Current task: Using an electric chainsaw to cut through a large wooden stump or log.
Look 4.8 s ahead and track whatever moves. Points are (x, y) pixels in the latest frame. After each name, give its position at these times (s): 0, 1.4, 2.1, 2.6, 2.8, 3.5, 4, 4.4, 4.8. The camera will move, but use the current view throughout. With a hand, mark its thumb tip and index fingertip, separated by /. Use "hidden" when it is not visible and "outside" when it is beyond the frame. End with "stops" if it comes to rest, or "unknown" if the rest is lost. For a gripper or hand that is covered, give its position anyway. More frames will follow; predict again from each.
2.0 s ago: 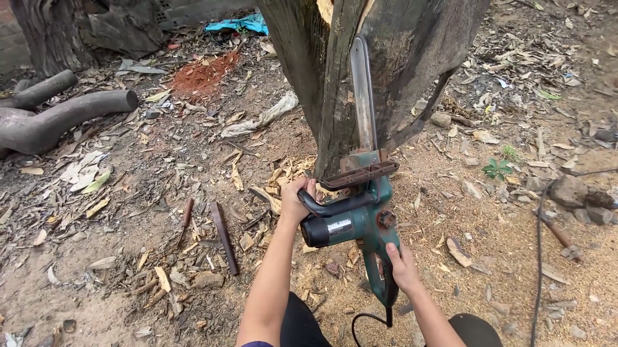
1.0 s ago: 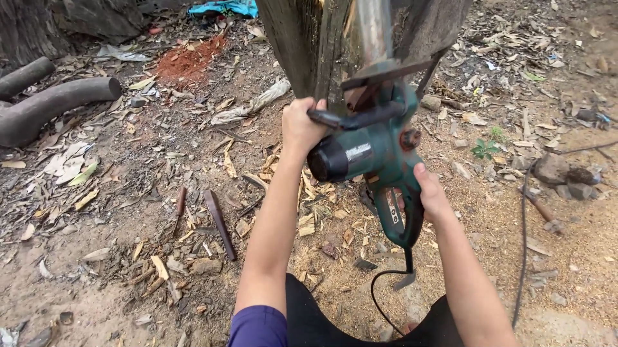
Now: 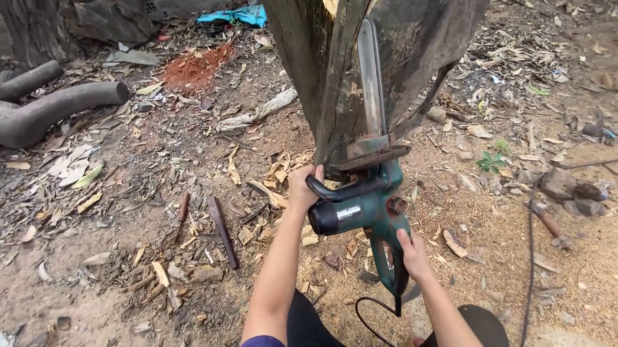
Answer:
teal electric chainsaw: (377, 189) (352, 204) (459, 182) (431, 70) (412, 45) (401, 49) (413, 58) (437, 70) (459, 72)
left hand: (322, 167)/(316, 184) (295, 209)/(295, 223) (455, 144)/(436, 181) (392, 53)/(378, 91) (374, 31)/(370, 74) (363, 42)/(361, 88) (375, 54)/(371, 105) (400, 66)/(397, 111) (420, 61)/(417, 105)
right hand: (396, 231)/(387, 244) (401, 273)/(399, 267) (593, 314)/(552, 270) (508, 138)/(525, 148) (471, 94)/(491, 107) (448, 85)/(475, 109) (466, 100)/(499, 132) (517, 121)/(556, 157) (563, 139)/(602, 176)

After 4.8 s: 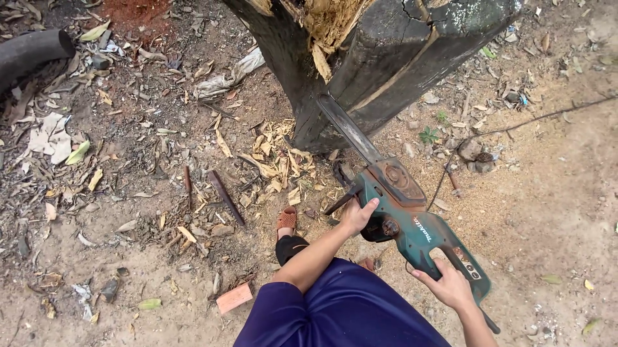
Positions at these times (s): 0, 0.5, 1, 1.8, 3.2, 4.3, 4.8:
teal electric chainsaw: (394, 201) (401, 208) (405, 209) (405, 209) (372, 199) (392, 216) (367, 199)
left hand: (376, 200)/(372, 203) (384, 205)/(377, 207) (386, 208)/(381, 204) (388, 209)/(383, 207) (350, 189)/(353, 193) (370, 206)/(370, 216) (347, 189)/(350, 193)
right hand: (413, 270)/(429, 267) (423, 276)/(441, 265) (426, 277)/(444, 266) (426, 279)/(443, 268) (383, 267)/(398, 260) (406, 288)/(422, 282) (373, 268)/(389, 269)

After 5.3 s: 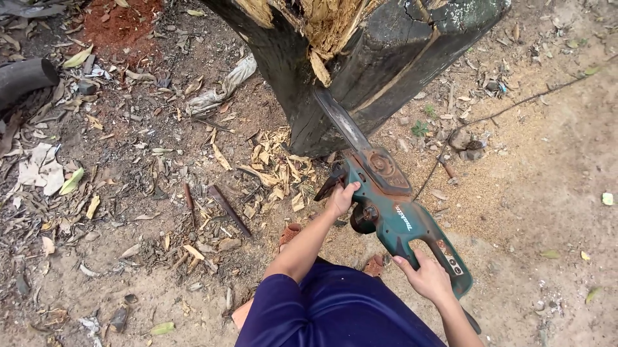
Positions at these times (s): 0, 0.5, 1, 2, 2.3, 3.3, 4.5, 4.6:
teal electric chainsaw: (378, 189) (392, 193) (397, 199) (367, 179) (373, 178) (392, 193) (366, 204) (369, 205)
left hand: (357, 182)/(359, 194) (371, 189)/(371, 205) (379, 191)/(375, 209) (349, 167)/(351, 180) (355, 169)/(356, 183) (373, 186)/(371, 204) (347, 197)/(333, 208) (350, 197)/(339, 209)
right hand: (396, 256)/(413, 248) (419, 262)/(433, 249) (426, 266)/(435, 260) (387, 241)/(401, 244) (395, 241)/(408, 236) (415, 256)/(427, 254) (372, 284)/(390, 290) (375, 283)/(394, 290)

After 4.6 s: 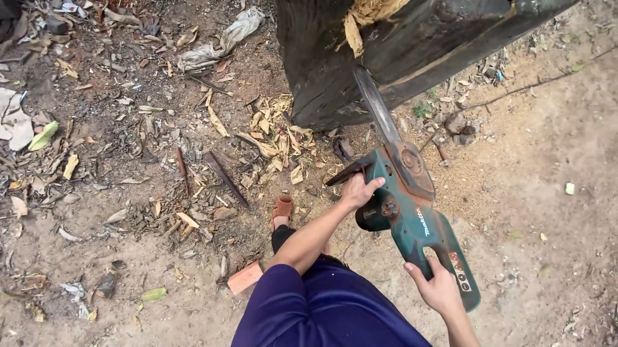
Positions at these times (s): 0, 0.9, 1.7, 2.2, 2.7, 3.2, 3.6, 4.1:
teal electric chainsaw: (402, 187) (391, 173) (394, 177) (413, 186) (407, 178) (393, 164) (407, 169) (406, 173)
left hand: (382, 178)/(365, 189) (372, 162)/(366, 176) (377, 164)/(362, 178) (398, 178)/(378, 192) (391, 169)/(385, 171) (375, 154)/(371, 159) (391, 161)/(383, 165) (391, 167)/(382, 175)
right hand: (407, 264)/(420, 269) (393, 245)/(411, 246) (399, 249)/(416, 253) (427, 257)/(441, 259) (421, 248)/(433, 244) (400, 232)/(414, 232) (424, 234)/(439, 229) (420, 243)/(437, 231)

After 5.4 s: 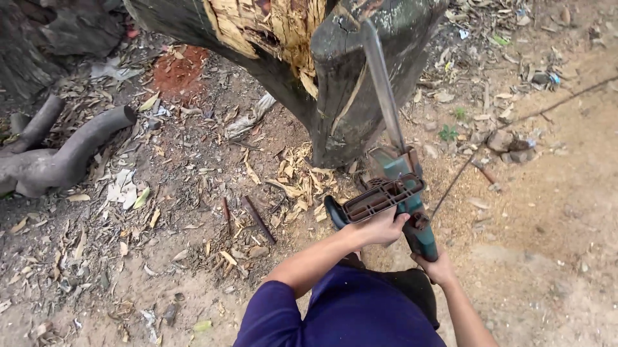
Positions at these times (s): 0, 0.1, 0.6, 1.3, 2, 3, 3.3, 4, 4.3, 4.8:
teal electric chainsaw: (399, 183) (408, 173) (431, 165) (420, 170) (413, 173) (393, 162) (395, 165) (408, 181) (416, 188) (415, 194)
left hand: (410, 214)/(399, 215) (420, 203)/(414, 205) (462, 176)/(445, 191) (445, 166)/(421, 176) (428, 167)/(410, 177) (393, 187)/(379, 169) (354, 176)/(352, 188) (360, 187)/(362, 200) (370, 194)/(366, 209) (364, 203)/(364, 216)
right hand: (413, 256)/(418, 248) (419, 247)/(426, 249) (462, 232)/(462, 230) (449, 230)/(456, 231) (455, 235)/(457, 232) (451, 228)/(451, 223) (450, 229)/(453, 223) (457, 241)/(465, 235) (459, 247)/(467, 241) (455, 251)/(464, 248)

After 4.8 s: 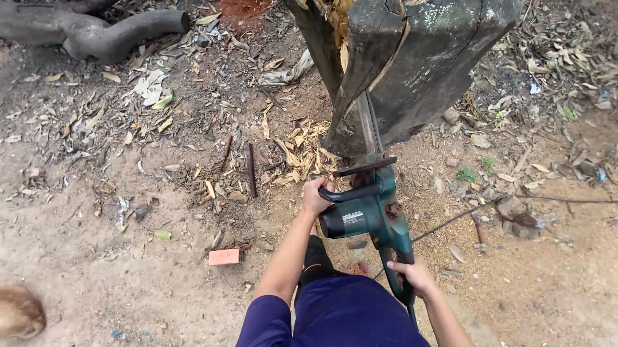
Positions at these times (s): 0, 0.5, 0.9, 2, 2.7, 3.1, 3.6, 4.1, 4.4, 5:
teal electric chainsaw: (379, 198) (375, 194) (374, 192) (375, 198) (371, 166) (374, 175) (373, 188) (372, 191) (373, 193) (372, 197)
left hand: (329, 183)/(322, 194) (326, 182)/(324, 191) (327, 181)/(325, 190) (328, 187)/(323, 197) (323, 152)/(316, 161) (327, 163)/(322, 171) (327, 179)/(323, 185) (327, 180)/(323, 188) stops
right hand: (387, 264)/(397, 267) (384, 260)/(393, 259) (384, 261)/(395, 265) (384, 266)/(393, 267) (383, 230)/(389, 232) (385, 241)/(394, 242) (383, 255)/(389, 253) (383, 259)/(391, 259) stops

